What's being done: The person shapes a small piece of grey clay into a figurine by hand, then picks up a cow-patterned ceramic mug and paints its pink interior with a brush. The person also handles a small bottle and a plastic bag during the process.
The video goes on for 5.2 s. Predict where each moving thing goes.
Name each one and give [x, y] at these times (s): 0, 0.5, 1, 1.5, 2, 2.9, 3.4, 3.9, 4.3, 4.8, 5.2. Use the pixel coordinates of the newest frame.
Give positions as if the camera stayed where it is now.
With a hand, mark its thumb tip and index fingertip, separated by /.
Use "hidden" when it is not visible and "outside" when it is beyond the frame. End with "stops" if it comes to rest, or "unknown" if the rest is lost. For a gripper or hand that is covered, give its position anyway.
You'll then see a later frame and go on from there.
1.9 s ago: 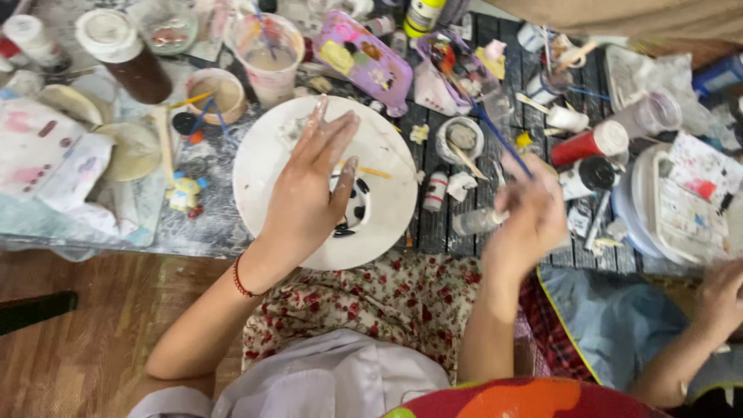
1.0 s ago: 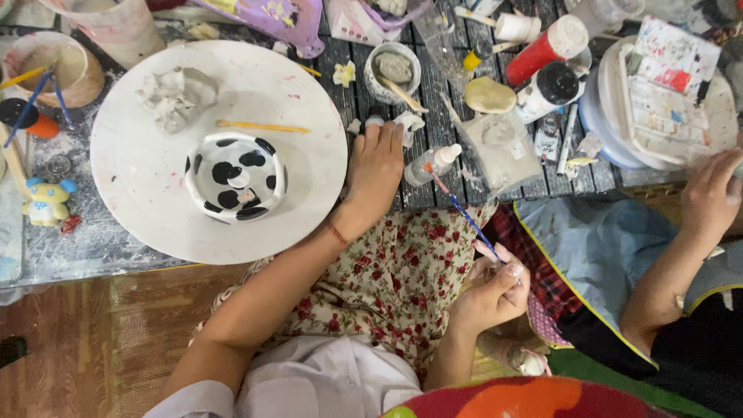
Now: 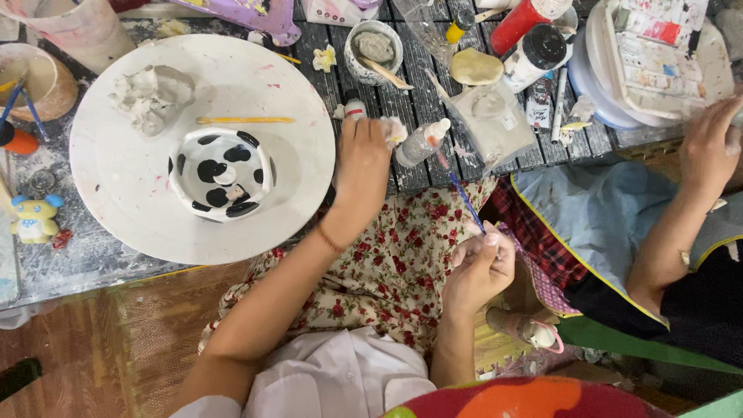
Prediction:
blue paintbrush with orange bristles: [464, 199] [426, 217] [416, 227] [425, 260] [434, 264] [429, 277] [432, 278] [426, 279] [438, 281] stops
crumpled white tissue: [394, 131] [427, 215] [429, 234] [423, 233] [432, 230] [428, 247] [425, 242] [405, 227] [390, 207] [411, 229] [407, 230]
left hand: [384, 145]/[381, 129] [416, 229]/[426, 228] [420, 249]/[428, 234] [412, 240]/[412, 238] [429, 259]/[428, 235] [417, 259]/[420, 247] [414, 256]/[416, 240] [396, 237]/[396, 222] [381, 219]/[386, 205] [407, 244]/[412, 235] [397, 240]/[398, 224]
right hand: [495, 236]/[488, 231] [450, 247]/[460, 247] [437, 267]/[441, 259] [432, 286]/[442, 282] [440, 289]/[451, 286] [437, 294]/[433, 289] [441, 301]/[445, 293] [439, 305]/[441, 294] [456, 311]/[459, 304] [450, 306]/[454, 297] [458, 305]/[460, 298]

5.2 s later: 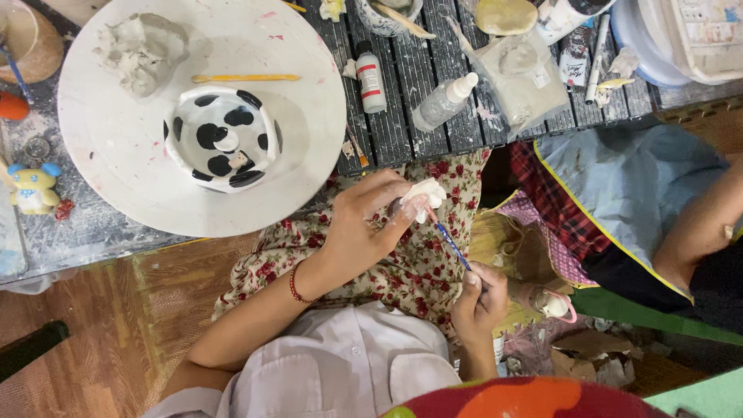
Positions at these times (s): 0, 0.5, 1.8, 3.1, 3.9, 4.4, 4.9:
blue paintbrush with orange bristles: [456, 251] [475, 246] [472, 191] [338, 170] [342, 184] [337, 173] [399, 164]
crumpled white tissue: [424, 197] [408, 148] [383, 75] stops
cow-patterned ceramic mug with pink base: [221, 138] [221, 138] [221, 138] [250, 133] stops
left hand: [413, 208]/[415, 191] [396, 159]/[413, 127] [297, 175]/[187, 132] [297, 167]/[207, 142] [298, 165]/[213, 145] [297, 164]/[215, 143] [299, 162]/[207, 141]
right hand: [473, 274]/[475, 267] [488, 270]/[489, 264] [526, 234]/[518, 228] [371, 203]/[370, 196] [367, 214]/[367, 199] [367, 212]/[365, 196] [466, 174]/[448, 172]

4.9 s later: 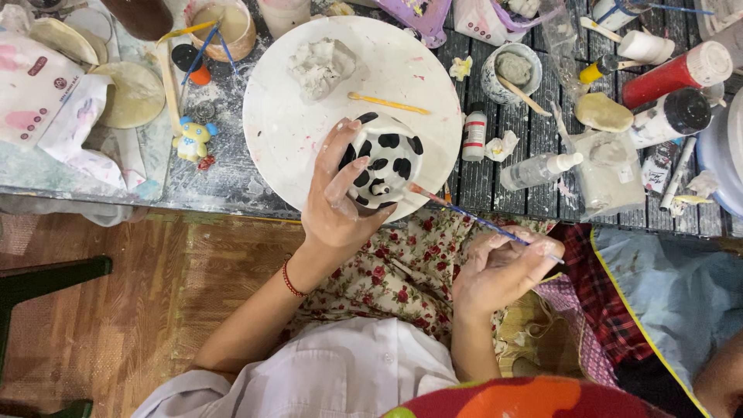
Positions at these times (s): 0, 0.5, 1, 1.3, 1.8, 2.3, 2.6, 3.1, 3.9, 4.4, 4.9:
blue paintbrush with orange bristles: [482, 222] [440, 206] [458, 229] [501, 270] [422, 214] [441, 205] [448, 201] [447, 250] [491, 233] [534, 238] [578, 244]
cow-patterned ceramic mug with pink base: [381, 160] [380, 160] [380, 162] [381, 165] [383, 171] [384, 171] [381, 168] [373, 167] [364, 158] [363, 150] [363, 150]
small clay fragment: hidden hidden hidden hidden [390, 201] [406, 192] [426, 187] hidden hidden [414, 145] [414, 145]
left hand: [403, 194]/[362, 159] [403, 193]/[363, 161] [399, 196]/[365, 158] [396, 206]/[368, 169] [393, 207]/[372, 190] [396, 206]/[371, 189] [399, 201]/[370, 176] [395, 200]/[355, 170] [395, 190]/[324, 128] [354, 164]/[313, 111] [386, 202]/[378, 198]
right hand: [545, 250]/[526, 242] [473, 259]/[477, 243] [485, 290]/[489, 265] [529, 317]/[530, 296] [396, 210]/[401, 194] [423, 202]/[426, 188] [432, 190]/[433, 178] [442, 259]/[444, 246] [481, 228]/[486, 211] [437, 150]/[446, 131] [691, 265]/[622, 253]

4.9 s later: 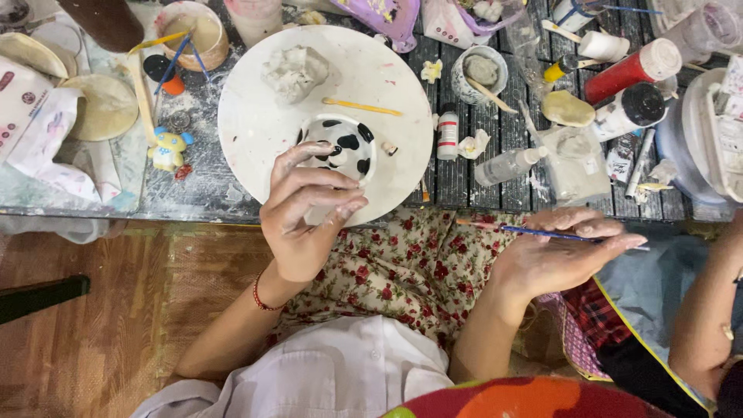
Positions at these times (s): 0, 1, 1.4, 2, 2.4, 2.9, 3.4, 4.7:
blue paintbrush with orange bristles: [548, 233] [524, 199] [523, 208] [510, 240] hidden hidden hidden [376, 178]
cow-patterned ceramic mug with pink base: [338, 151] [339, 149] [335, 145] [372, 184] [384, 180] [415, 194] [438, 195] [350, 179]
left hand: [363, 201]/[355, 198] [368, 187]/[334, 86] [363, 180]/[302, 88] [388, 234]/[331, 198] [384, 230]/[290, 100] [377, 216]/[352, 118] [417, 238]/[355, 121] [296, 141]/[360, 121]
right hand: [648, 246]/[588, 239] [548, 242]/[528, 218] [538, 269]/[527, 234] [488, 233]/[475, 229] [392, 259]/[462, 159] [382, 243]/[461, 155] [407, 242]/[480, 159] [355, 246]/[363, 117]

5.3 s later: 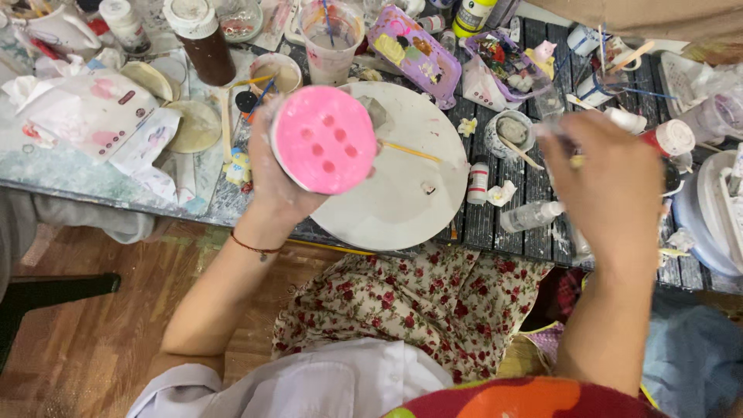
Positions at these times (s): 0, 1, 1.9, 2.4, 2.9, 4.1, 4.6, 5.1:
blue paintbrush with orange bristles: hidden hidden outside [493, 180] hidden [484, 254] hidden hidden
cow-patterned ceramic mug with pink base: [324, 139] outside [389, 59] [397, 243] [399, 277] [443, 335] [437, 345] [436, 346]
small clear bottle with red-and-white label: [431, 23] [429, 27] [467, 7] [459, 194] [458, 236] [472, 280] [487, 294] [488, 299]
small black bottle cap: hidden hidden outside hidden hidden hidden [490, 269] [495, 278]
left hand: [276, 98]/[340, 94] outside [341, 8]/[402, 21] [382, 182]/[430, 208] [387, 222]/[430, 245] [448, 297]/[480, 322] [437, 290]/[467, 319] [453, 314]/[480, 345]
right hand: [540, 137]/[558, 138] [445, 41]/[446, 26] [481, 14]/[487, 4] [465, 168]/[464, 166] [467, 202]/[456, 222] [465, 250]/[475, 259] [488, 269]/[476, 269] [492, 279]/[486, 275]

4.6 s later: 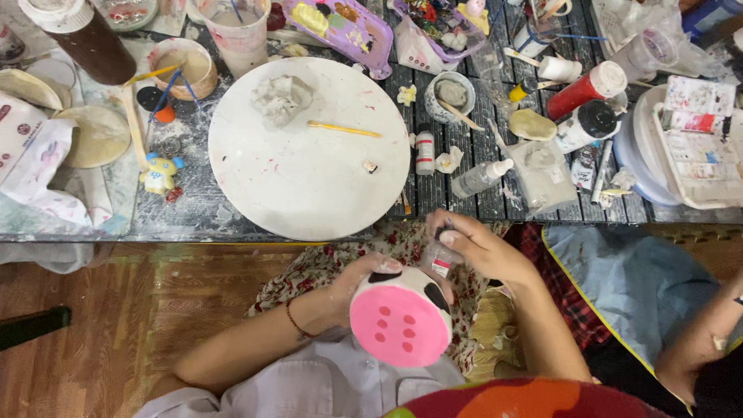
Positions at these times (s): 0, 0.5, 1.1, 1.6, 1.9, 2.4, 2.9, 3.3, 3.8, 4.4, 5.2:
blue paintbrush with orange bristles: hidden hidden hidden hidden [409, 183] hidden hidden hidden [585, 260] [573, 259] [567, 261]
cow-patterned ceramic mug with pink base: [401, 317] [394, 320] [378, 310] [354, 308] [353, 287] [339, 263] [393, 272] [441, 239] [453, 236] [450, 239] [449, 243]
small clear bottle with red-and-white label: [439, 260] [434, 265] [426, 258] [403, 251] [391, 227] [369, 194] [425, 204] [515, 220] [521, 230] [501, 228] [503, 224]
small black bottle cap: [446, 233] [449, 242] [439, 237] [416, 229] [401, 201] [386, 155] [385, 161] stops
left hand: [394, 264]/[428, 287] [406, 286]/[438, 311] [380, 264]/[420, 298] [348, 257]/[394, 295] [349, 245]/[391, 268] [324, 215]/[375, 235] [386, 226]/[430, 244] [406, 201]/[456, 210] [415, 204]/[452, 208] stops
right hand: [443, 234]/[433, 235] [445, 244]/[440, 240] [446, 240]/[432, 234] [423, 235]/[410, 218] [396, 203]/[391, 204] [390, 164]/[394, 142] [433, 213]/[425, 193] [520, 233]/[534, 202] [532, 246]/[524, 218] [515, 243]/[511, 219] [518, 252]/[497, 223]

